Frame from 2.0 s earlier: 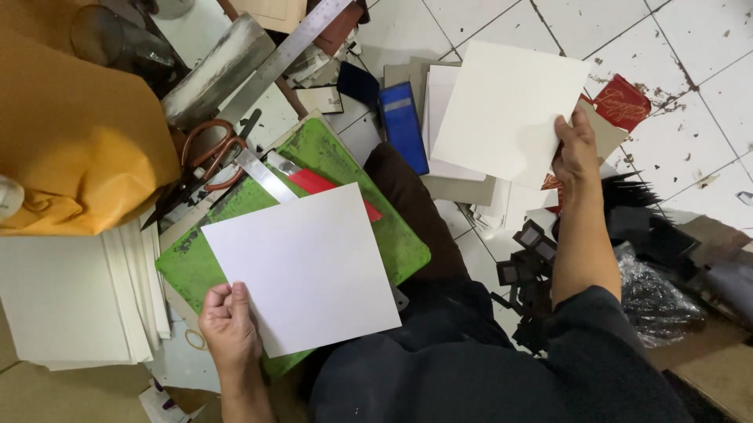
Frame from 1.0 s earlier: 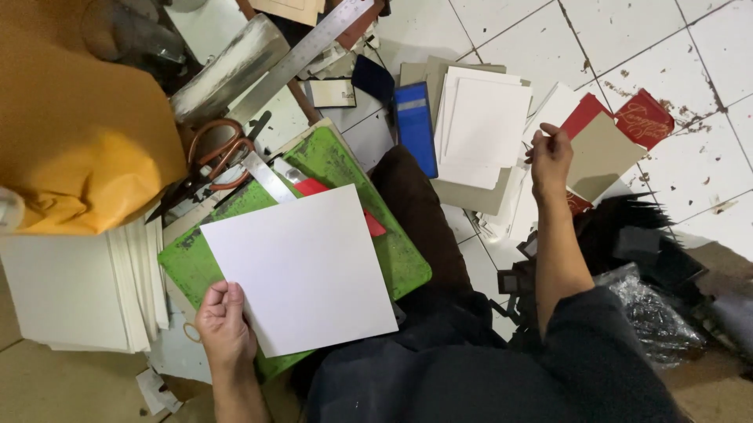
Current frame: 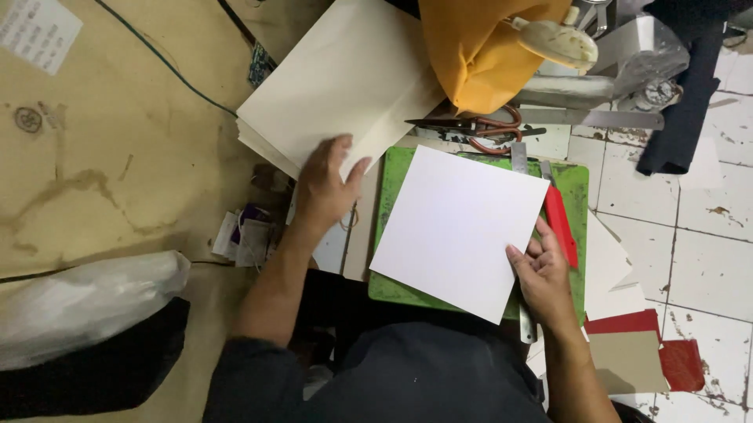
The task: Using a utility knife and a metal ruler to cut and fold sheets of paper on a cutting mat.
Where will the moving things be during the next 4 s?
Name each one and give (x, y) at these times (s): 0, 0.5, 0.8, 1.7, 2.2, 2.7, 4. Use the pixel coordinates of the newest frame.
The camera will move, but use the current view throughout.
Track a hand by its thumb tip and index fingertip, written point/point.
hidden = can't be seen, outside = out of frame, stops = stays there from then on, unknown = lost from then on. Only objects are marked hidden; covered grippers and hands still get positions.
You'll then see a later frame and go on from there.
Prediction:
square white paper sheet: (461, 231) (453, 236) (526, 215) stops
bundle of long off-white sheets: (335, 88) (335, 88) (342, 94) (401, 223) (463, 241) (469, 249) (457, 246)
left hand: (369, 160)/(348, 137) (319, 100)/(277, 82) (318, 107)/(271, 84) (341, 251)/(338, 240) (454, 263)/(430, 216) (532, 246)/(479, 207) (490, 247)/(468, 213)
right hand: (512, 249)/(535, 214) (501, 255)/(519, 219) (500, 249)/(525, 220) (443, 232)/(443, 206) (530, 270)/(521, 243) (499, 278)/(496, 251) (490, 269)/(482, 234)

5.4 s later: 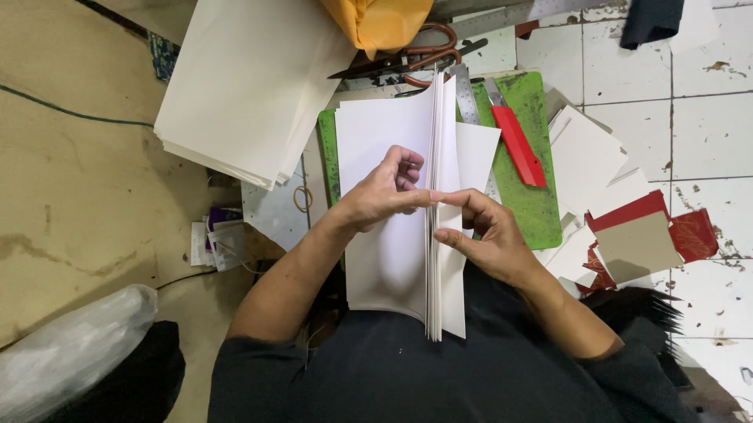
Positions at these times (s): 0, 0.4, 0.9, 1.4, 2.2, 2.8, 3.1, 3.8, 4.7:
right hand: (432, 236)/(435, 195) (435, 234)/(438, 196) (437, 235)/(440, 197) (436, 233)/(438, 195) (437, 239)/(442, 204) (438, 238)/(441, 203) (440, 235)/(444, 204) (438, 233)/(442, 202) (438, 236)/(446, 209)

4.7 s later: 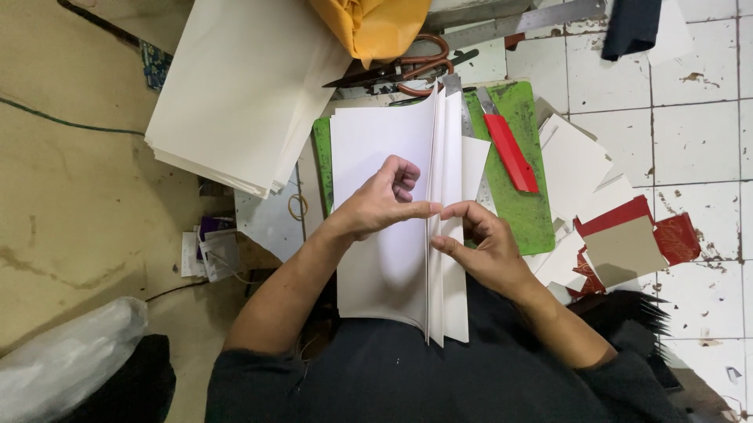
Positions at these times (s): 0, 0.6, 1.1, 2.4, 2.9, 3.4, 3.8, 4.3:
square white paper sheet: (474, 161) (474, 161) (474, 161) (474, 161) (400, 211) (406, 215) (375, 261) (349, 237)
bundle of long off-white sheets: (400, 214) (401, 213) (401, 213) (566, 198) (566, 198) (564, 192) (490, 191) (350, 167)
left hand: (435, 208)/(414, 177) (433, 209)/(414, 176) (436, 209)/(414, 176) (389, 181)/(334, 160) (388, 183)/(340, 167) (379, 183)/(342, 164) (314, 206)/(314, 194) (279, 224)/(254, 194)
right hand: (435, 244)/(442, 217) (446, 236)/(454, 210) (445, 236)/(446, 218) (617, 231)/(633, 207) (620, 231)/(638, 207) (619, 224)/(634, 200) (547, 211)/(555, 184) (445, 191)/(441, 178)

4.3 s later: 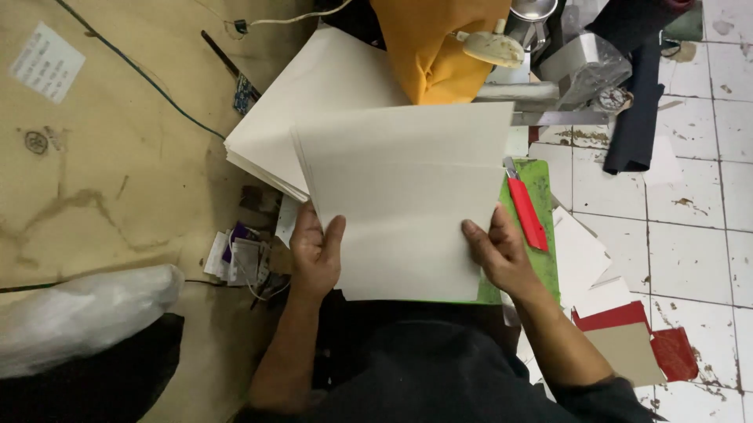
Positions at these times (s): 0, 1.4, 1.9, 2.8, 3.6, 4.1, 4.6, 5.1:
square white paper sheet: (406, 233) (432, 234) (435, 236) (439, 245) (382, 258) (391, 256) (389, 247) (376, 239)
bundle of long off-white sheets: (406, 188) (450, 224) (457, 233) (455, 245) (402, 234) (410, 245) (407, 239) (398, 234)
left hand: (341, 219)/(329, 190) (360, 241)/(341, 211) (362, 243)/(344, 213) (365, 238)/(378, 234) (342, 215)/(351, 212) (364, 200)/(364, 194) (362, 198)/(361, 192) (313, 240)/(290, 221)
right hand: (477, 227)/(474, 216) (503, 244)/(504, 221) (505, 246)/(499, 228) (503, 249)/(494, 237) (416, 313)/(417, 315) (395, 314)/(395, 319) (401, 317)/(397, 320) (428, 242)/(423, 216)

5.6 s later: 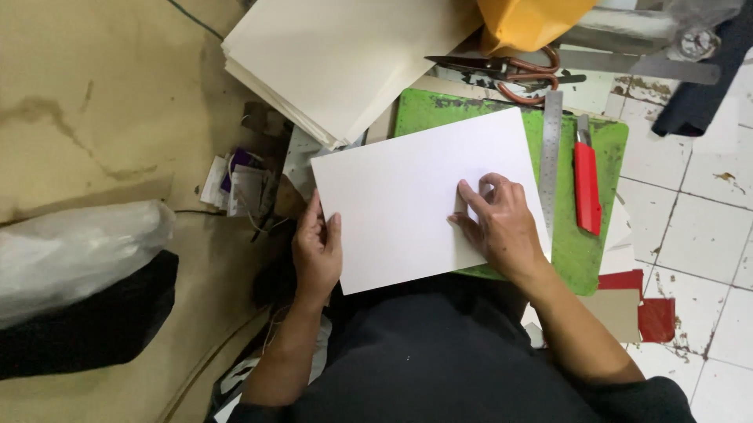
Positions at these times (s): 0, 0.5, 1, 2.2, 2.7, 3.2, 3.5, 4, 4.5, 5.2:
left hand: (338, 217)/(316, 190) (336, 218)/(313, 190) (340, 210)/(321, 183) (339, 212)/(320, 186) (438, 150)/(439, 122) (446, 142)/(449, 123) (443, 140)/(448, 127) (327, 190)/(316, 169) stops
right hand: (455, 215)/(459, 191) (457, 211)/(461, 179) (463, 207)/(467, 173) (474, 205)/(504, 159) (462, 269)/(459, 245) (458, 259)/(459, 242) (451, 226)/(450, 192) (446, 227)/(445, 193) stops

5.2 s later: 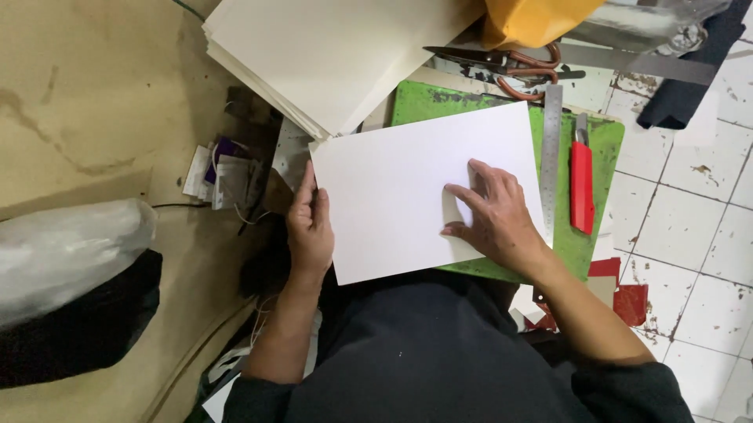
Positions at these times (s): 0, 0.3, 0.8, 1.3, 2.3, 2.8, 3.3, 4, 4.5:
square white paper sheet: (401, 197) (401, 196) (363, 232) (389, 189) (256, 231) (318, 212) (479, 211) (488, 210) (485, 207)
bundle of long off-white sheets: (429, 193) (429, 191) (391, 219) (443, 119) (152, 181) (249, 150) (488, 186) (483, 185) (479, 187)
left hand: (325, 192)/(310, 163) (337, 187)/(333, 169) (287, 249)/(283, 230) (271, 227)/(217, 198) (208, 261)/(157, 260) (260, 249)/(237, 243) (437, 226)/(431, 201) (438, 233)/(430, 191) (440, 227)/(439, 220)
right hand: (444, 230)/(446, 188) (442, 228)/(444, 187) (454, 299)/(454, 305) (468, 210)/(496, 253) (393, 214)/(400, 187) (452, 168)/(448, 158) (556, 219)/(551, 195) (555, 212)/(559, 185) (553, 211)/(556, 182)

